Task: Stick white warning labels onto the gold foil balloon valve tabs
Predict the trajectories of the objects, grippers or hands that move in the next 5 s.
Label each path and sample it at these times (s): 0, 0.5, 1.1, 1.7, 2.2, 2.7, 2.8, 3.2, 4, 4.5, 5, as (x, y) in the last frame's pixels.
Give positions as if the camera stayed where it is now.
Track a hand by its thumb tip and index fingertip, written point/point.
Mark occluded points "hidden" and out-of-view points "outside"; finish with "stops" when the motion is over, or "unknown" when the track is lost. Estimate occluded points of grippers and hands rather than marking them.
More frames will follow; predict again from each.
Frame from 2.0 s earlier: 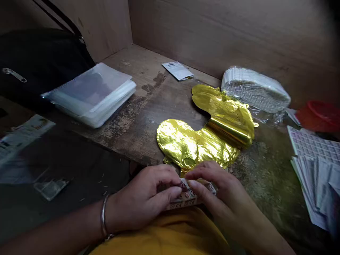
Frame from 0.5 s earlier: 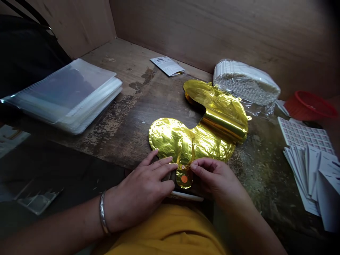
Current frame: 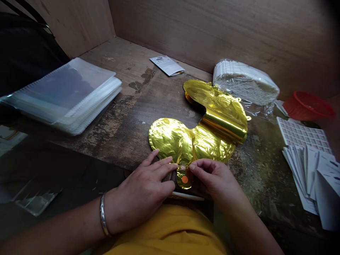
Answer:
sheet of white warning labels: (188, 196) (188, 196) (188, 196) (188, 196) (188, 196) (188, 196) (188, 196) (188, 196) (188, 196) (199, 199) (192, 192)
gold foil balloon: (202, 142) (202, 142) (204, 141) (205, 141) (206, 138) (208, 136) (207, 136) (206, 136) (218, 109) (225, 106) (221, 109)
left hand: (170, 188)/(167, 192) (170, 189)/(169, 191) (172, 191)/(170, 192) (166, 198)/(164, 201) (171, 198)/(168, 202) (178, 198)/(173, 203) (177, 196)/(173, 201) (179, 199)/(175, 202) (177, 191)/(175, 194) (174, 196)/(176, 200) (182, 200)/(176, 187)
right hand: (188, 164)/(189, 172) (186, 164)/(189, 172) (194, 179)/(187, 167) (192, 183)/(181, 176) (198, 159)/(198, 170) (197, 162)/(206, 171) (196, 159)/(203, 172) (199, 152)/(204, 165) (229, 111)/(226, 117) (241, 117)/(230, 120) (212, 183)/(209, 187)

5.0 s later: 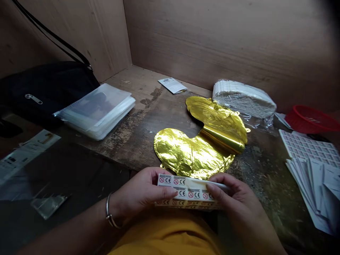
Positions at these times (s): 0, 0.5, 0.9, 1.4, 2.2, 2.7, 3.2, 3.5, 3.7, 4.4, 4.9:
sheet of white warning labels: (190, 193) (188, 195) (177, 201) (176, 204) (181, 202) (178, 203) (180, 202) (181, 200) (180, 200) (179, 201) (180, 198)
small CE warning label: (180, 181) (180, 180) (182, 183) (181, 186) (181, 187) (182, 188) (183, 190) (182, 187) (181, 186) (181, 189) (186, 184)
small CE warning label: (165, 180) (167, 178) (171, 181) (172, 187) (172, 184) (173, 187) (174, 187) (173, 184) (173, 184) (173, 185) hidden
left hand: (179, 192)/(176, 186) (182, 191)/(186, 185) (183, 192)/(189, 191) (176, 198)/(176, 210) (177, 196)/(180, 208) (177, 198)/(177, 211) (177, 198)/(178, 211) (176, 196)/(178, 201) (177, 195)/(179, 202) (175, 196)/(177, 203) (168, 193)/(178, 191)
right hand: (206, 183)/(206, 189) (206, 185)/(207, 185) (185, 191)/(179, 183) (182, 192)/(182, 199) (186, 193)/(181, 192) (182, 192)/(183, 204) (186, 189)/(184, 195) (188, 186)/(186, 193) (182, 193)/(180, 188) (184, 188)/(181, 194) (191, 180)/(190, 188)

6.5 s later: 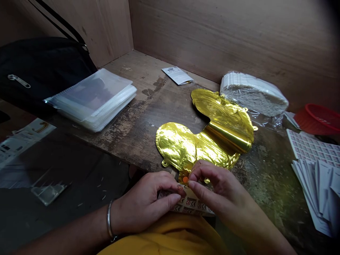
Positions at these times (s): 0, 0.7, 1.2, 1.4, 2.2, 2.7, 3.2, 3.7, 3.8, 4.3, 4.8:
gold foil balloon: (202, 146) (205, 145) (204, 145) (204, 144) (203, 144) (202, 144) (204, 146) (207, 145) (207, 145) (209, 144) (205, 142)
small CE warning label: (182, 187) (189, 168) (186, 169) (186, 169) (185, 169) (186, 169) (187, 171) (186, 167) (185, 168) hidden hidden
left hand: (178, 197)/(184, 202) (170, 186)/(168, 190) (169, 185)/(169, 189) (168, 185)/(168, 189) (169, 185)/(168, 190) (170, 186)/(169, 189) (175, 191)/(173, 189) (167, 190)/(162, 193) (167, 192)/(162, 194) (173, 191)/(167, 197) (180, 195)/(178, 193)
right hand: (191, 184)/(195, 191) (193, 164)/(194, 171) (190, 165)/(191, 174) (189, 165)/(190, 174) (189, 165)/(190, 176) (189, 167)/(190, 175) (202, 167)/(205, 162) (192, 190)/(187, 175) (189, 187)/(182, 178) (198, 165)/(198, 177) (198, 169)/(200, 165)

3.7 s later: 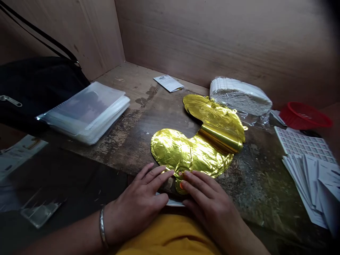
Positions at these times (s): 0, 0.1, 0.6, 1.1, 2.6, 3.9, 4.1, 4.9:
sheet of white warning labels: (175, 203) (175, 203) (175, 203) (175, 203) (189, 199) (187, 204) (185, 207) (185, 209)
gold foil balloon: (200, 150) (200, 150) (201, 149) (197, 148) (215, 120) stops
small CE warning label: hidden hidden hidden hidden (165, 179) (182, 186) (181, 189) (181, 193)
left hand: (165, 198)/(161, 203) (165, 200)/(160, 204) (171, 199)/(165, 206) (179, 202)/(176, 201) (180, 193)/(179, 190) (184, 196)/(184, 202) (183, 199)/(185, 210) (179, 201)/(181, 214)
right hand: (190, 196)/(184, 181) (187, 193)/(179, 184) (193, 171)/(195, 182) (194, 174)/(195, 171) (202, 191)/(200, 197) (200, 196)/(195, 192) (187, 194)/(181, 191) (187, 191)/(184, 197)

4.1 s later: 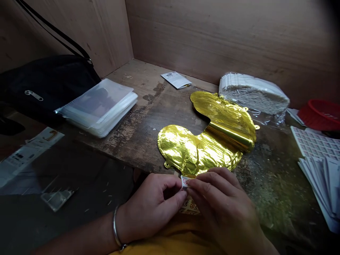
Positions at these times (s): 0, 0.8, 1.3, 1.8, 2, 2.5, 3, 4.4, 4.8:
sheet of white warning labels: (190, 200) (190, 202) (191, 207) (192, 206) (192, 204) (191, 204) (199, 195) (191, 201) (190, 202)
small CE warning label: (185, 182) (185, 186) (184, 189) (185, 189) (187, 187) hidden hidden (181, 187) (181, 188)
left hand: (187, 192)/(189, 202) (184, 194)/(185, 206) (184, 200)/(182, 212) (184, 199)/(181, 213) (184, 197)/(184, 201) (179, 190)/(192, 198) (182, 193)/(189, 192) (185, 196)/(184, 195) (183, 193)/(186, 192)
right hand: (192, 187)/(186, 184) (192, 185)/(188, 190) (190, 194)/(189, 204) (190, 192)/(185, 197) (192, 188)/(189, 193) (198, 184)/(195, 182) (213, 181)/(212, 180) (189, 186)/(185, 184) (189, 187)/(185, 186)

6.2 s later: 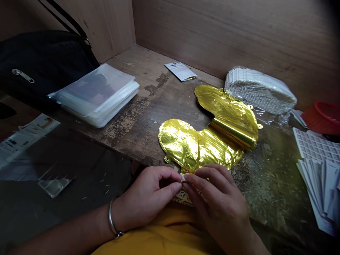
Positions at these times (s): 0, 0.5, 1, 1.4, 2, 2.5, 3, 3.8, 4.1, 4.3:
sheet of white warning labels: (185, 194) (187, 194) (183, 196) (191, 194) (183, 197) (197, 198) (202, 206) (188, 186) stops
small CE warning label: (183, 178) (183, 179) (183, 180) (191, 177) (183, 184) (186, 181) (189, 185) (195, 164) (192, 164) (190, 164)
left hand: (182, 184)/(188, 186) (179, 186)/(186, 191) (181, 187)/(188, 192) (180, 188)/(186, 182) (178, 188)/(188, 197) (173, 187)/(191, 192) (173, 190)/(187, 199) (178, 190)/(182, 193) (176, 183)/(178, 185) (176, 184)/(177, 186)
right hand: (190, 184)/(186, 180) (189, 184)/(186, 182) (186, 183)/(183, 187) (192, 175)/(193, 184) (191, 186)/(189, 183) (203, 175)/(198, 182) (193, 180)/(197, 187) (200, 162)/(201, 168) (196, 162)/(196, 168) (195, 161)/(194, 167)

